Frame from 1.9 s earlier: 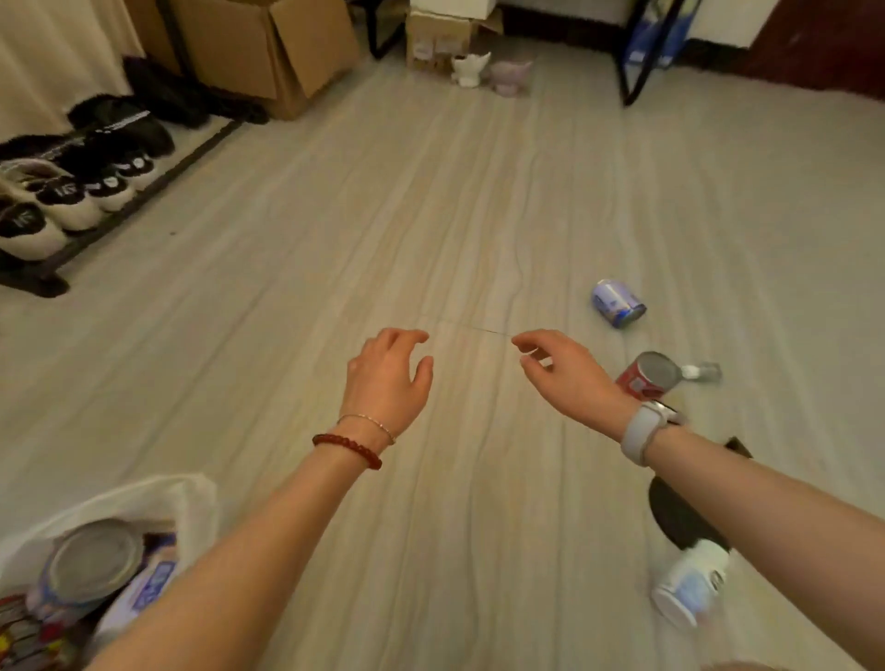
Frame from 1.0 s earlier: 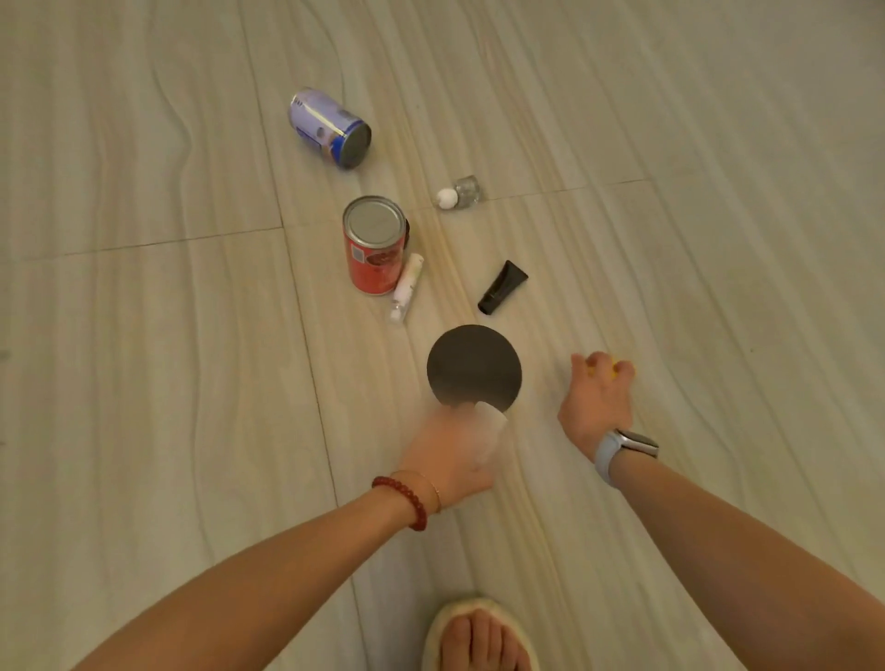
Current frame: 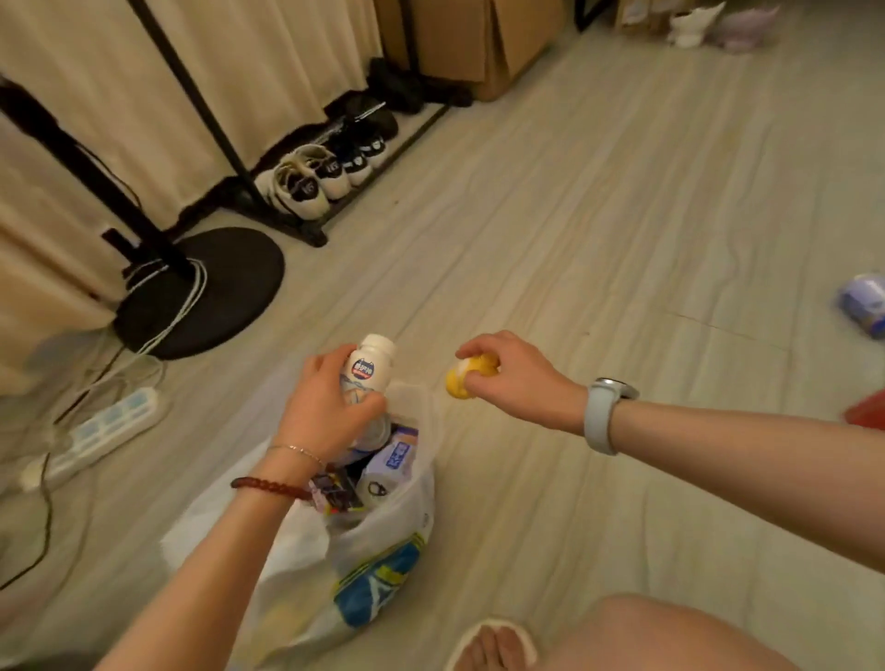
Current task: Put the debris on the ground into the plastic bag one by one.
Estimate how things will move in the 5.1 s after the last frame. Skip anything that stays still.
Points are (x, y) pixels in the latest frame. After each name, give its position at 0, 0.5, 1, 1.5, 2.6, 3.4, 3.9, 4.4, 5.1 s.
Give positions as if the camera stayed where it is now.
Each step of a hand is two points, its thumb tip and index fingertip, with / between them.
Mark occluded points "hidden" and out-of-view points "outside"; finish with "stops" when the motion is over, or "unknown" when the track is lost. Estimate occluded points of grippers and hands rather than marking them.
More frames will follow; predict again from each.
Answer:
white plastic pill bottle: (365, 383) (297, 455) (312, 465) (341, 497) stops
small yellow object: (470, 375) (356, 457) (375, 464) (378, 462) (378, 462) (378, 462) (378, 462) (378, 462) hidden
red food can: (868, 411) (868, 411) (868, 411) (868, 411) (868, 411) outside (814, 406) (615, 354) (296, 439)
round brown coaster: outside outside outside outside outside outside outside (696, 411) (375, 430)
white plastic bag: (318, 533) (318, 533) (318, 533) (328, 524) (326, 462) stops
left hand: (382, 393)/(363, 345) (321, 458)/(301, 432) (322, 471)/(316, 431) (349, 466)/(342, 451) (546, 343)/(541, 325) outside (866, 441)/(843, 381) (672, 377)/(633, 321) (322, 417)/(279, 389)
right hand: (462, 374)/(452, 350) (341, 462)/(337, 433) (380, 466)/(365, 434) (419, 508)/(425, 504) (614, 377)/(595, 368) outside outside (739, 382)/(733, 377) (398, 403)/(392, 394)

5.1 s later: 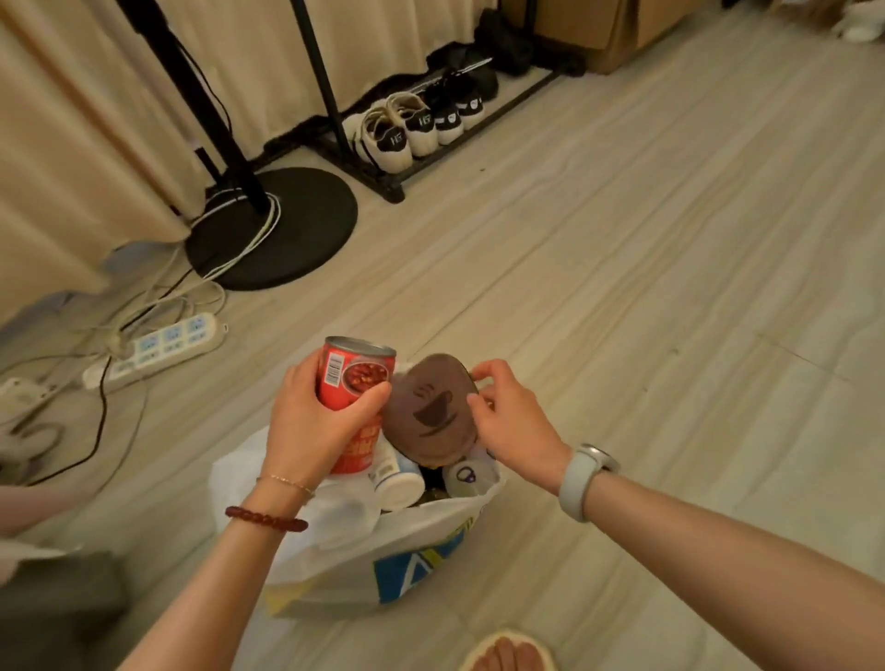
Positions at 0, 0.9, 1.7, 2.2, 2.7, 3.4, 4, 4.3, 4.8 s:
red food can: (353, 401) (470, 420) (447, 464) (446, 468) (389, 522) (355, 503) (326, 514) (615, 372) (615, 372)
white plastic bag: (359, 512) (385, 497) (364, 512) (364, 497) (352, 518) (360, 522) (345, 533) (344, 539) (396, 489)
left hand: (390, 386)/(348, 346) (485, 445)/(471, 368) (418, 531)/(378, 491) (398, 555)/(386, 564) (360, 569)/(343, 572) (195, 460)/(210, 461) (220, 426)/(221, 411) (182, 418)/(191, 395) (240, 248)/(265, 275)
right hand: (469, 388)/(464, 376) (505, 380)/(511, 396) (457, 457)/(450, 397) (454, 475)/(444, 410) (389, 542)/(377, 449) (339, 494)/(350, 425) (311, 486)/(318, 439) (457, 385)/(459, 350) (580, 264)/(584, 313)

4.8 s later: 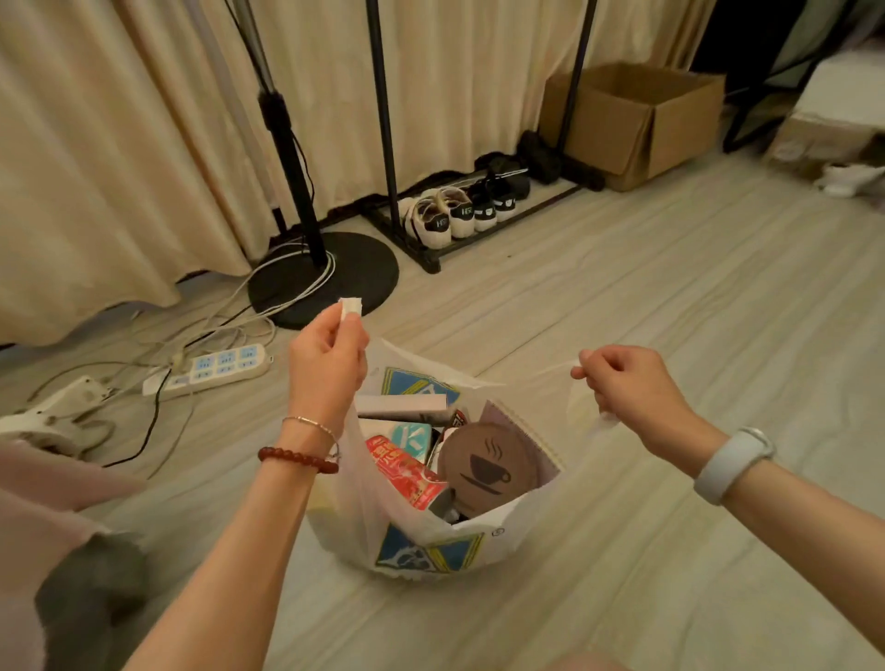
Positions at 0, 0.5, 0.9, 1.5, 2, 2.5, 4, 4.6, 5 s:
white plastic bag: (449, 477) (650, 409) (665, 439) (646, 471) (656, 475) (669, 417) (471, 416) stops
left hand: (353, 306)/(370, 327) (578, 306)/(591, 292) (582, 337)/(565, 325) (576, 408)/(551, 367) (556, 417)/(556, 431) (617, 252)/(626, 263) outside outside outside
right hand: (583, 348)/(583, 384) (828, 343)/(802, 353) (822, 413)/(817, 425) (759, 490)/(755, 490) (776, 495)/(761, 494) (871, 332)/(859, 348) outside outside outside

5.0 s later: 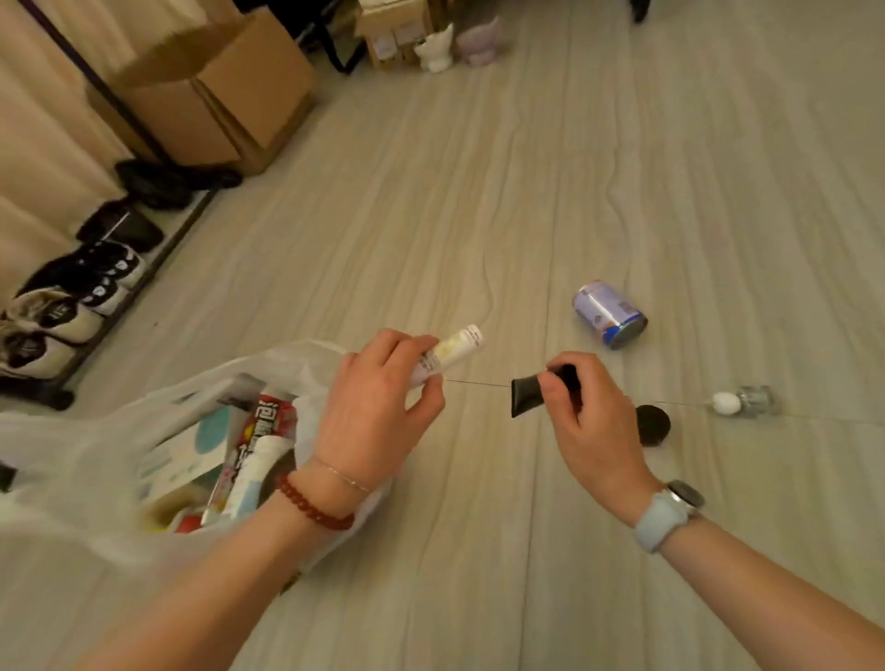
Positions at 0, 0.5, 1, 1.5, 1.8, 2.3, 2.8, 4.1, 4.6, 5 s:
slim white tube: (447, 353) (260, 428) (202, 427) stops
black squeeze tube: (542, 390) (207, 405) hidden hidden hidden hidden hidden hidden hidden hidden
small black-lidded jar: (651, 425) (651, 425) (652, 421) (653, 418) (609, 425) (238, 409) hidden (268, 424) stops
small glass bottle with white cap: (741, 401) (741, 401) (741, 401) (739, 434) (681, 425) (323, 378) (293, 399) stops
lavender and blue can: (610, 314) (610, 314) (610, 314) (610, 314) (610, 314) (610, 314) (610, 314) (571, 365) (324, 342) (201, 435)
left hand: (438, 371)/(438, 343) (215, 441)/(200, 417) (441, 388)/(449, 355) (660, 451)/(676, 406) (616, 434)/(624, 399) (255, 421)/(229, 377) (274, 379)/(262, 346) (519, 458)/(506, 411) (226, 397)/(226, 378) (181, 436)/(171, 408)
right hand: (544, 371)/(541, 366) (232, 417)/(267, 387) (519, 389)/(511, 376) (734, 432)/(723, 415) (671, 427)/(670, 410) (285, 392)/(292, 372) (321, 381)/(319, 357) (564, 376)/(591, 363) (318, 370)/(350, 318) (205, 460)/(218, 391)

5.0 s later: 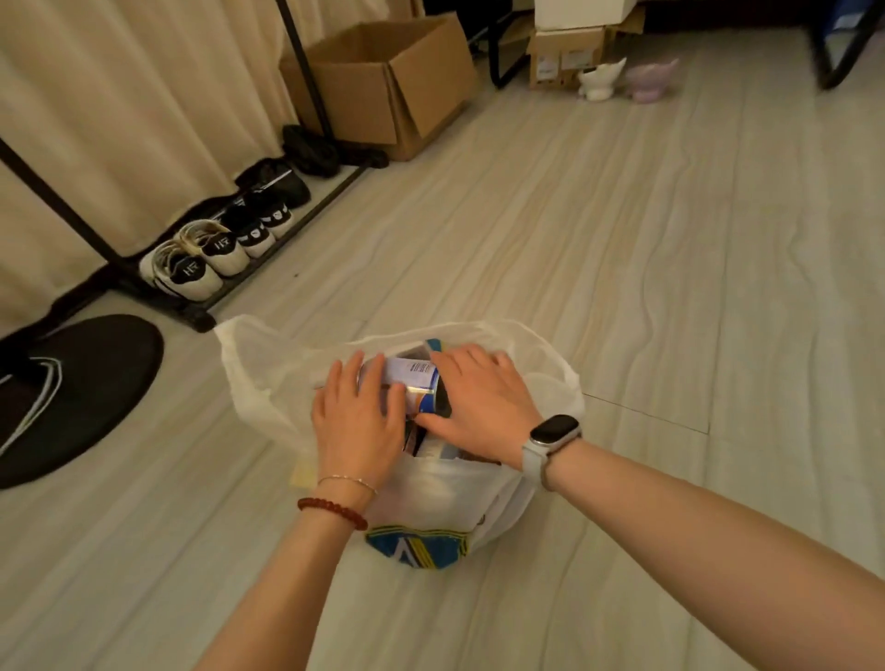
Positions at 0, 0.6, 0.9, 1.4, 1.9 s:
lavender and blue can: (409, 385) (416, 385) (387, 396) (386, 388) (498, 390)
left hand: (397, 380)/(378, 351) (430, 383)/(402, 359) (403, 395)/(363, 352) (397, 389)/(364, 346) (500, 394)/(486, 349)
right hand: (414, 409)/(429, 347) (490, 401)/(484, 356) (476, 404)/(484, 343) (479, 403)/(477, 352) (541, 360)/(531, 356)

